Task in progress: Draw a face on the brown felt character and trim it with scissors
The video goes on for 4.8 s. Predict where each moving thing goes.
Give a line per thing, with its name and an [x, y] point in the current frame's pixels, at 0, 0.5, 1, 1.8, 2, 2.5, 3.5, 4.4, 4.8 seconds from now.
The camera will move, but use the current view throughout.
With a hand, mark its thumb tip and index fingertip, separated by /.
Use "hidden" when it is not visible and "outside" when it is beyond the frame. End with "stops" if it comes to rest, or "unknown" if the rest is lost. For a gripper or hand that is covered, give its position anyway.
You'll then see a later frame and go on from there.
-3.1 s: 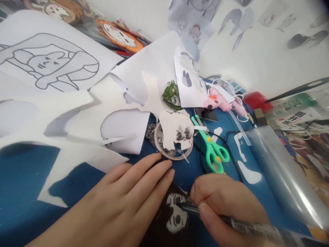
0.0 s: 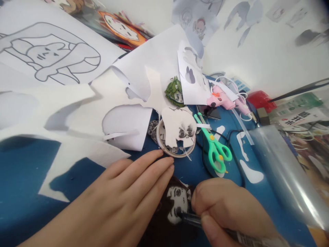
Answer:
black marker pen: [247, 239] [248, 242] [248, 241] [248, 238] [250, 237] [248, 238] [249, 238] [248, 244] [257, 238]
right hand: [199, 213]/[204, 231] [201, 213]/[203, 234] [200, 213]/[203, 234] [201, 213]/[197, 224] [201, 210]/[199, 224] [200, 209]/[198, 222] [201, 219]/[202, 231] [197, 216]/[198, 235] [200, 205]/[204, 231]

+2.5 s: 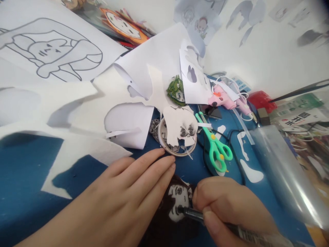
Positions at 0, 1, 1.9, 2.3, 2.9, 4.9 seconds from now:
brown-haired felt character: [174, 204] [174, 204] [174, 205] [174, 205] [174, 205] [164, 214]
black marker pen: [249, 235] [250, 236] [249, 242] [258, 235] [250, 230] hidden
left hand: [156, 240]/[175, 175] outside/[176, 175] outside/[177, 169] outside/[176, 172] outside/[177, 172] [158, 226]/[195, 179]
right hand: [201, 207]/[199, 220] [202, 217]/[203, 229] [198, 214]/[199, 232] [201, 203]/[205, 229] [196, 198]/[197, 218] unknown

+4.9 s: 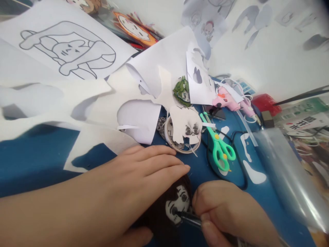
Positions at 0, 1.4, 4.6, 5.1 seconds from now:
black marker pen: hidden [241, 240] [264, 229] [264, 229]
left hand: [163, 216]/[201, 172] [144, 214]/[199, 171] [147, 217]/[192, 176] [148, 219]/[194, 177]

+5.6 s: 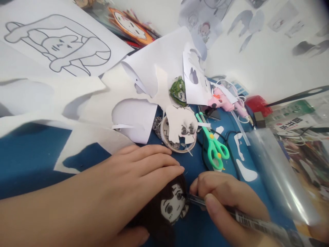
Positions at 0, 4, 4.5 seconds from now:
black marker pen: [253, 224] hidden outside

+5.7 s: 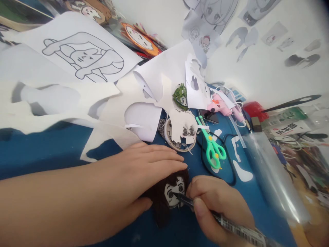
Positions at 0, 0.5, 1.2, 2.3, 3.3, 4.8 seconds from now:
black marker pen: [240, 231] [239, 234] [240, 234] [270, 214] [269, 211] [268, 204]
left hand: [168, 183]/[198, 174] [144, 187]/[185, 171] [144, 188]/[185, 172] [143, 194]/[189, 168] [142, 188]/[187, 168] [141, 186]/[188, 170]
right hand: [197, 196]/[200, 220] [195, 199]/[194, 221] [196, 201]/[201, 223] [206, 183]/[212, 207] [206, 182]/[215, 207] [204, 179]/[214, 200]

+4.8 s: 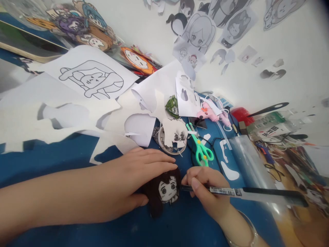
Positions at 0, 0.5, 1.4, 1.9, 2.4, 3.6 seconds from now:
brown-haired felt character: [163, 189] [164, 189] [163, 189] [162, 190] [169, 173] [162, 195]
black marker pen: [239, 193] [238, 192] [235, 195] [239, 184] [216, 194] [243, 201]
left hand: [139, 185]/[178, 170] [141, 190]/[178, 171] [142, 189]/[178, 168] [140, 194]/[178, 168] [154, 179]/[174, 151] [157, 207]/[163, 166]
right hand: [192, 177]/[200, 194] [190, 180]/[200, 196] [189, 181]/[197, 198] [202, 169]/[207, 185] [187, 163]/[182, 156] [202, 167]/[188, 164]

